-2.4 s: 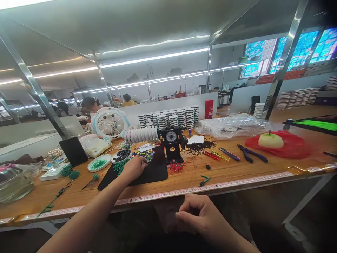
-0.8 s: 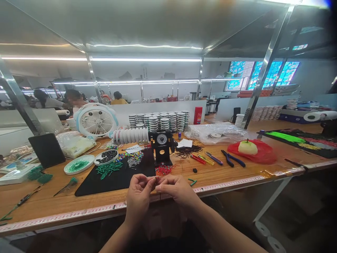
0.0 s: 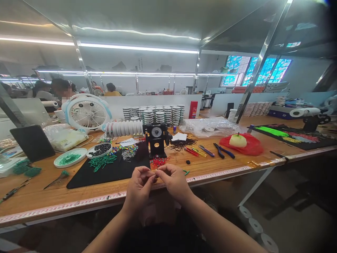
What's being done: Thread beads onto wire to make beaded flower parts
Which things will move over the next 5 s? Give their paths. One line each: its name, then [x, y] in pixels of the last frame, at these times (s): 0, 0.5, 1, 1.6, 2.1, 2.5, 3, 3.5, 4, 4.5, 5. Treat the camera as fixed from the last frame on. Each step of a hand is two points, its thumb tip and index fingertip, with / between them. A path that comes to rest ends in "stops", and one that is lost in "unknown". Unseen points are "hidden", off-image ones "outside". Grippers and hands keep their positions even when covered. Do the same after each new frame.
thin dark wire with green beads: [157, 177] [168, 172] [164, 173] [166, 174] [165, 175] [169, 179] [170, 186] [170, 185] [176, 180] [176, 166] [178, 162]
left hand: [155, 176]/[149, 171] [159, 176]/[156, 173] [160, 175]/[162, 173] [162, 175]/[164, 174] [163, 176]/[164, 176] [165, 183]/[171, 180] [168, 187]/[170, 194] [167, 187]/[165, 194] [167, 183]/[163, 190] [166, 168]/[163, 170] [164, 164]/[161, 165]
right hand: [158, 170]/[157, 174] [173, 157]/[172, 161] [168, 173]/[162, 175] [170, 172]/[163, 174] [171, 177]/[166, 177] [173, 180]/[174, 187] [171, 187]/[172, 189] [174, 182]/[174, 187] [170, 154]/[174, 157] [167, 183]/[170, 192] [163, 196]/[166, 201]

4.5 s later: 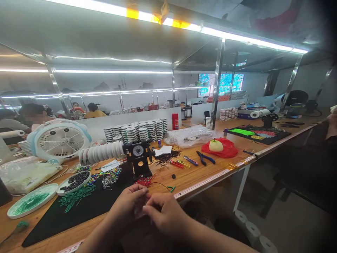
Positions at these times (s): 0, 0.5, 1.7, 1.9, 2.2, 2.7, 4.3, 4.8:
thin dark wire with green beads: [158, 183] [160, 178] [158, 175] [159, 174] [159, 174] [152, 176] stops
left hand: [148, 187]/[146, 191] [146, 183]/[144, 185] [146, 176]/[144, 178] [146, 174]/[146, 175] [146, 173]/[147, 174] [146, 176]/[141, 179] [145, 172]/[144, 175] [149, 175]/[149, 175]
right hand: [148, 206]/[152, 215] [147, 222]/[151, 228] [158, 164]/[157, 163] [168, 163]/[168, 164] [163, 173]/[161, 176] [155, 176]/[153, 176] [154, 167]/[155, 171] [157, 169]/[158, 171]

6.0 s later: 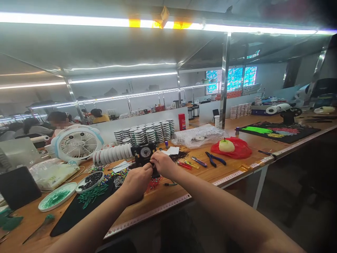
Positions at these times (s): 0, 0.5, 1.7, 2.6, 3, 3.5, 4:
thin dark wire with green beads: [155, 167] [155, 178] [149, 174] [150, 175] [152, 171] [150, 177] [147, 168]
left hand: [149, 180]/[154, 177] [153, 173]/[151, 176] [151, 176]/[149, 179] [150, 173]/[149, 177] [148, 179]/[154, 176] [149, 172]/[147, 176] [146, 173]/[150, 177]
right hand: [154, 160]/[152, 162] [155, 180]/[155, 184] [154, 177]/[150, 180] [153, 177]/[151, 181] [150, 163]/[150, 167] [149, 178]/[151, 184] [150, 166]/[149, 171]

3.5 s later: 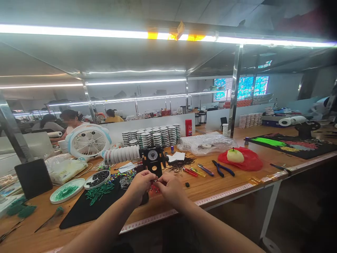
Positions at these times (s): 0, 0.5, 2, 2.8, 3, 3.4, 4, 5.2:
thin dark wire with green beads: [157, 181] [154, 171] [165, 177] [165, 181] [165, 183] [164, 180] [164, 182] [166, 184]
left hand: [156, 175]/[154, 179] [153, 176]/[157, 180] [164, 175]/[167, 177] [163, 176]/[165, 177] [164, 179]/[166, 180] stops
right hand: [156, 181]/[157, 188] [157, 170]/[156, 175] [165, 172]/[166, 176] [165, 174]/[166, 172] [165, 178]/[165, 179] [168, 167]/[168, 168] [165, 171]/[165, 174] [168, 183]/[167, 180]

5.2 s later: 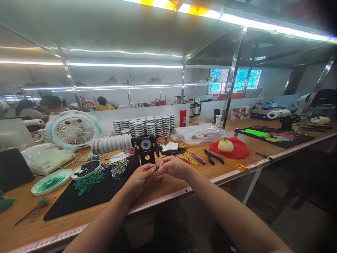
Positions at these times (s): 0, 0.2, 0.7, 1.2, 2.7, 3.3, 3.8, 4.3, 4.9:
thin dark wire with green beads: [159, 173] [159, 172] [158, 175] [159, 172] [138, 197] [136, 199] [132, 202] [131, 200] [132, 199]
left hand: [157, 167]/[158, 168] [158, 168]/[159, 169] [158, 169]/[160, 171] [159, 169]/[160, 171] [140, 199]/[138, 202] [141, 204]/[136, 210] [131, 207]/[131, 213] [126, 206]/[129, 212] [130, 201]/[132, 207]
right hand: [161, 171]/[161, 168] [160, 171]/[161, 169] [156, 172]/[158, 169] [156, 165]/[158, 165] [138, 203]/[142, 203] [137, 206]/[143, 206] [134, 211]/[131, 212] [136, 200]/[133, 206] [137, 200]/[133, 205]

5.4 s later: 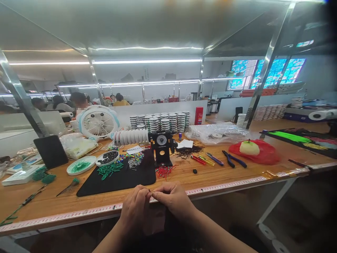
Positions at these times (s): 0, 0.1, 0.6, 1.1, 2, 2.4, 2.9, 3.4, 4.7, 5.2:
left hand: [147, 194]/[149, 198] [147, 195]/[149, 199] [147, 192]/[147, 200] [144, 192]/[144, 203] [148, 190]/[144, 202] [149, 189]/[144, 201] [146, 191]/[144, 203] [148, 189]/[144, 201] stops

